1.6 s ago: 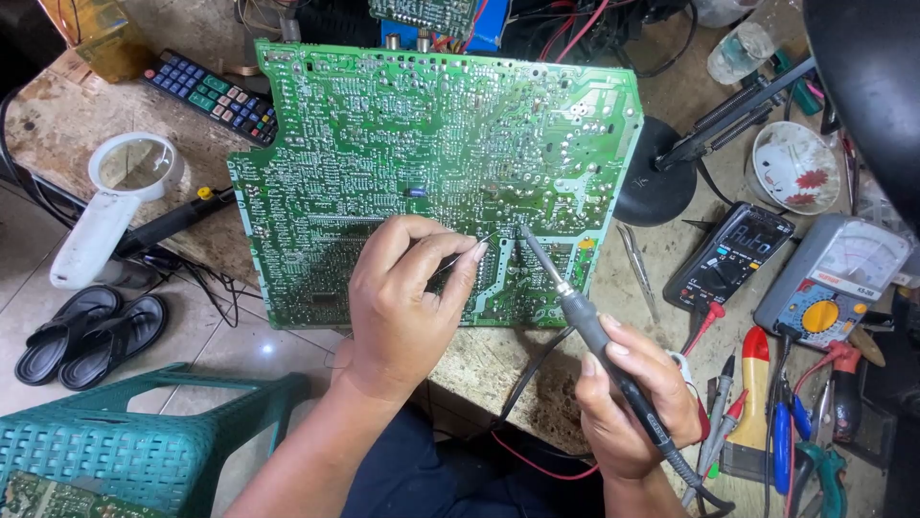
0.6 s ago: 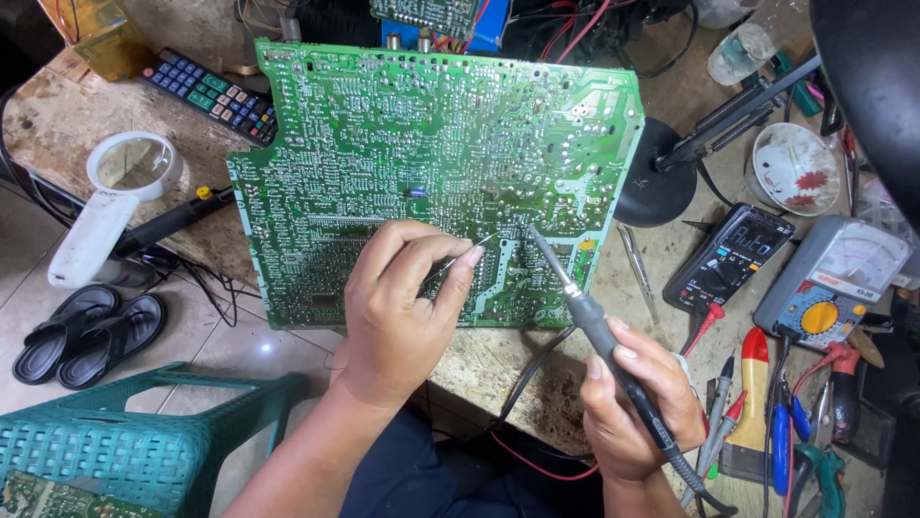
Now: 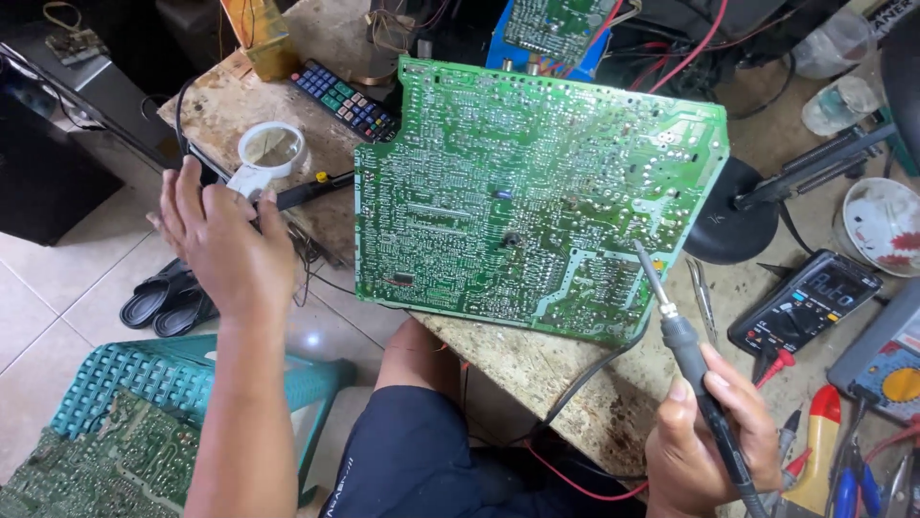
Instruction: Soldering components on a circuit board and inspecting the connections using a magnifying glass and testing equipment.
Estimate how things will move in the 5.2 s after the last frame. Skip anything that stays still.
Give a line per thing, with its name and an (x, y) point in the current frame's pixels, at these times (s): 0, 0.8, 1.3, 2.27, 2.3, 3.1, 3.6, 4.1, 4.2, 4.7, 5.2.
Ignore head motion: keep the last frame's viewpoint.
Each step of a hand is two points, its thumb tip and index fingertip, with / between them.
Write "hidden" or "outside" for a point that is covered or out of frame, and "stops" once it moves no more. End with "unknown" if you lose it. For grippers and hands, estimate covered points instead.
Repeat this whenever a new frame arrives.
grey and black soldering iron: (694, 368) (737, 385) (736, 378) (652, 378) (652, 378) (668, 374) (673, 376) (678, 377) (678, 377) (676, 375) (687, 381)
white magnifying glass: (250, 178) (577, 295) (560, 302) (561, 302) (561, 303) (569, 296) (573, 297) (573, 301) (574, 301) (576, 301) (526, 297)
left hand: (263, 198)/(245, 216) (554, 327)/(511, 354) (543, 333)/(503, 360) (540, 334)/(503, 360) (540, 334)/(504, 360) (554, 325)/(513, 350) (556, 324)/(515, 352) (557, 329)/(514, 355) (557, 329)/(517, 354) (560, 329)/(517, 353) (513, 329)/(478, 362)
right hand: (674, 390)/(712, 381) (726, 397)/(755, 397) (723, 396)/(756, 398) (640, 394)/(666, 391) (640, 394)/(667, 390) (656, 396)/(685, 392) (661, 397)/(689, 395) (666, 395)/(694, 393) (666, 395)/(694, 393) (663, 393)/(691, 391) (674, 395)/(705, 396)

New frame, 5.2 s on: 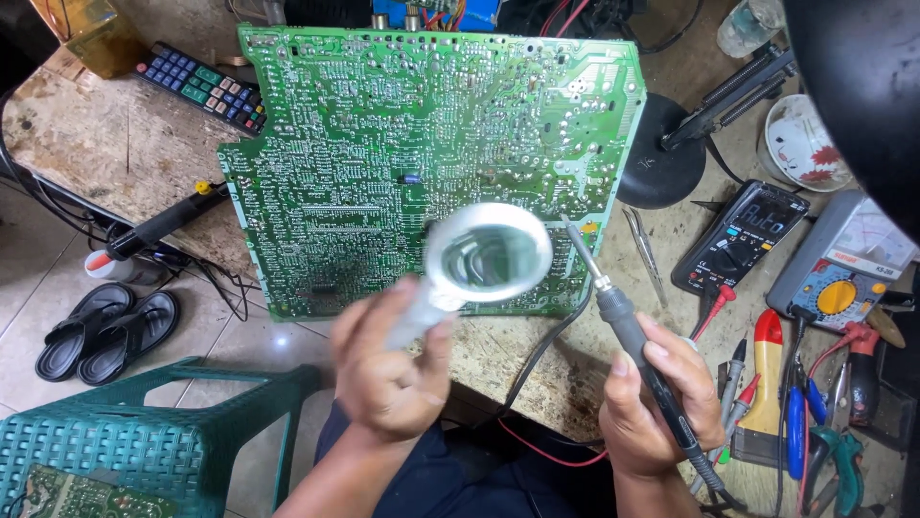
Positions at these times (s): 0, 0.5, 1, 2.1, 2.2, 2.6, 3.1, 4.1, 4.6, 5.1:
grey and black soldering iron: (632, 340) (646, 336) (632, 340) (607, 335) (606, 335) (606, 334) (624, 335) outside outside outside
white magnifying glass: (448, 289) (69, 203) (143, 192) stops
thin solder wire: hidden hidden hidden (508, 231) (510, 231) (509, 232) (510, 240) (435, 493) (466, 492) (442, 487)
left hand: (443, 323)/(412, 368) (84, 215)/(33, 255) (221, 282)/(264, 300) (494, 232)/(492, 238) (493, 231)/(493, 239) (491, 235)/(496, 241) (493, 243)/(495, 244) (612, 416)/(610, 398) (624, 387)/(610, 380) (613, 385)/(601, 377)
right hand: (622, 357)/(652, 352) (630, 361)/(662, 344) (611, 363)/(645, 346) (593, 351)/(620, 340) (591, 349)/(619, 340) (591, 350)/(619, 339) (606, 354)/(639, 345) outside outside outside

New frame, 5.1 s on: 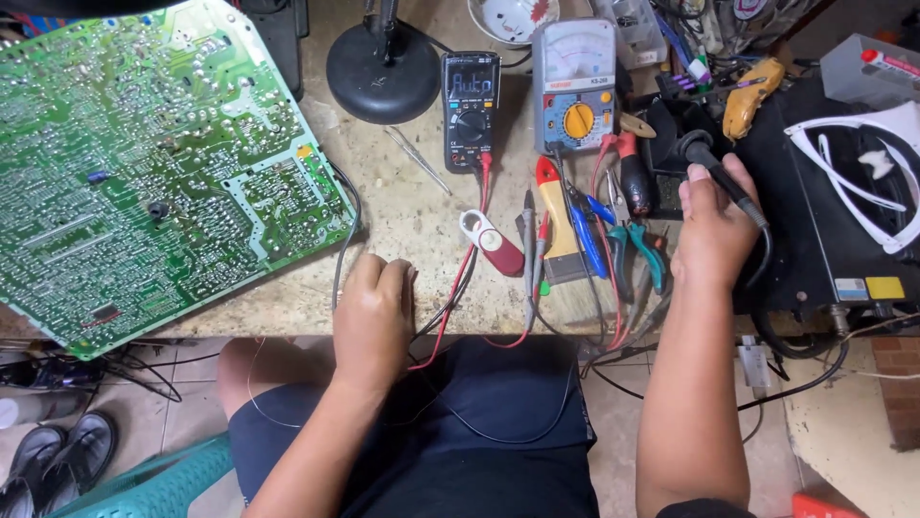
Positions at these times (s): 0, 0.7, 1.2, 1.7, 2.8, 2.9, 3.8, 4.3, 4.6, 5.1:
metal tweezers: (420, 160) (420, 160) (416, 158) (428, 164) (443, 246) (443, 245) (425, 260) (321, 260) (269, 211) (266, 178)
thin solder wire: (276, 420) (261, 423) (259, 420) (252, 421) (254, 416) (254, 416) (226, 418) (136, 387) hidden hidden
left hand: (409, 275)/(400, 274) (392, 286)/(389, 271) (391, 297)/(395, 278) (385, 296)/(388, 281) (381, 301)/(390, 275) (381, 302)/(390, 275) (365, 278)/(372, 270) (254, 272)/(248, 271) (181, 227)/(185, 208) (184, 205)/(166, 188)
right hand: (704, 174)/(727, 159) (449, 255)/(442, 242) (437, 196)/(435, 184) (435, 180)/(437, 174) (456, 244)/(458, 261) (456, 244)/(457, 260) (429, 250)/(425, 255) (329, 270)/(324, 253) (276, 211)/(259, 198) (266, 164)/(253, 159)

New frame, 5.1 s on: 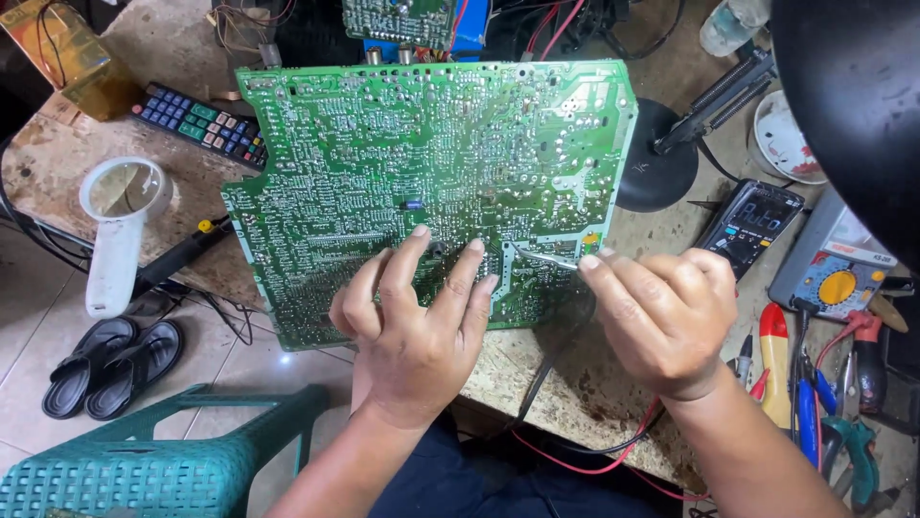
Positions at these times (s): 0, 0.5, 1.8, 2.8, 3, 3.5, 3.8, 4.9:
metal tweezers: (556, 260) (555, 248) (553, 244) (577, 245) (552, 261) (552, 258) (552, 259) (546, 255)
left hand: (490, 272)/(479, 248) (503, 270)/(487, 238) (512, 264)/(496, 238) (498, 254)/(504, 234) stops
right hand: (595, 266)/(588, 258) (596, 251)/(584, 243) (603, 246)/(586, 238) (599, 275)/(609, 241) (571, 280)/(578, 252) (572, 279)/(578, 252) (570, 281)/(579, 255) (566, 281)/(571, 256)

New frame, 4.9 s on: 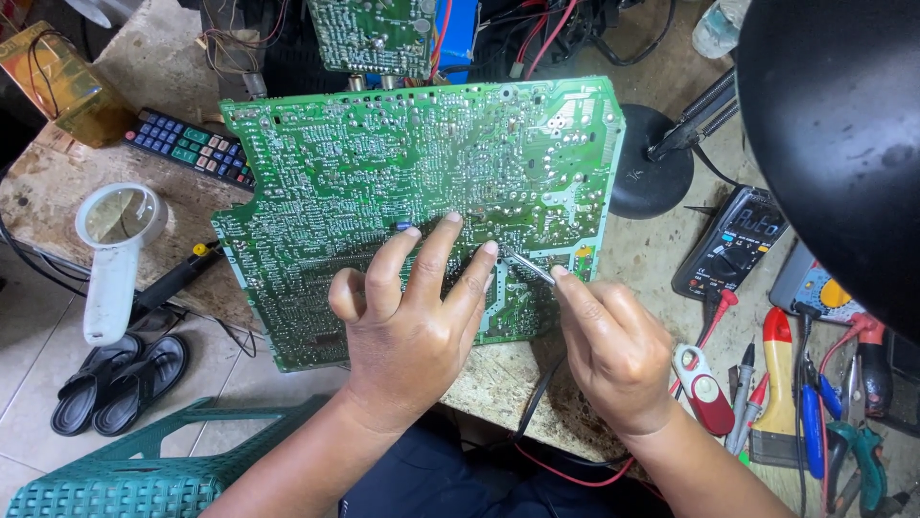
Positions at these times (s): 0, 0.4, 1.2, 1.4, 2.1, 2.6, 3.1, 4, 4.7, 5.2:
left hand: (487, 275)/(495, 253) (487, 274)/(493, 254) (485, 269)/(493, 254) (486, 268)/(492, 254) (487, 272)/(494, 254) (488, 275)/(494, 252) (485, 275)/(479, 248) (484, 237)/(510, 246) (468, 239)/(492, 256) (469, 245)/(489, 266)

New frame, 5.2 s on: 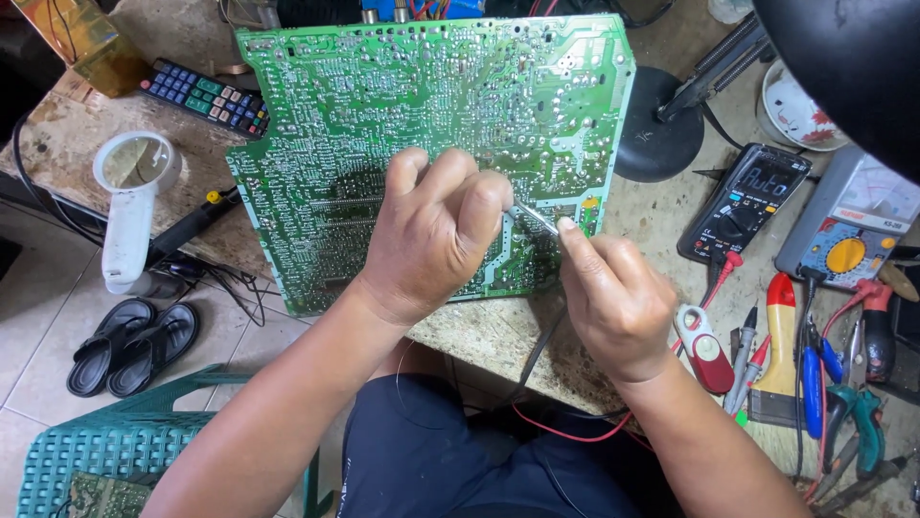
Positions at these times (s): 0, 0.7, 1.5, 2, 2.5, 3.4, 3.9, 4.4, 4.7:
metal tweezers: (545, 222) (554, 229) (654, 193) (729, 321) (718, 316) stops
thin solder wire: (400, 374) (400, 374) (400, 374) (397, 384) (395, 392) (401, 411) (421, 432) outside outside
left hand: (476, 183)/(495, 204) (496, 195)/(512, 207) (496, 223)/(515, 190) (428, 327)/(403, 307) (474, 444)/(470, 417) (491, 460)/(483, 448) (514, 501)/(506, 484) outside outside
right hand: (567, 242)/(566, 223) (577, 248)/(574, 227) (686, 226)/(700, 205) (790, 332)/(818, 313) outside outside outside outside outside

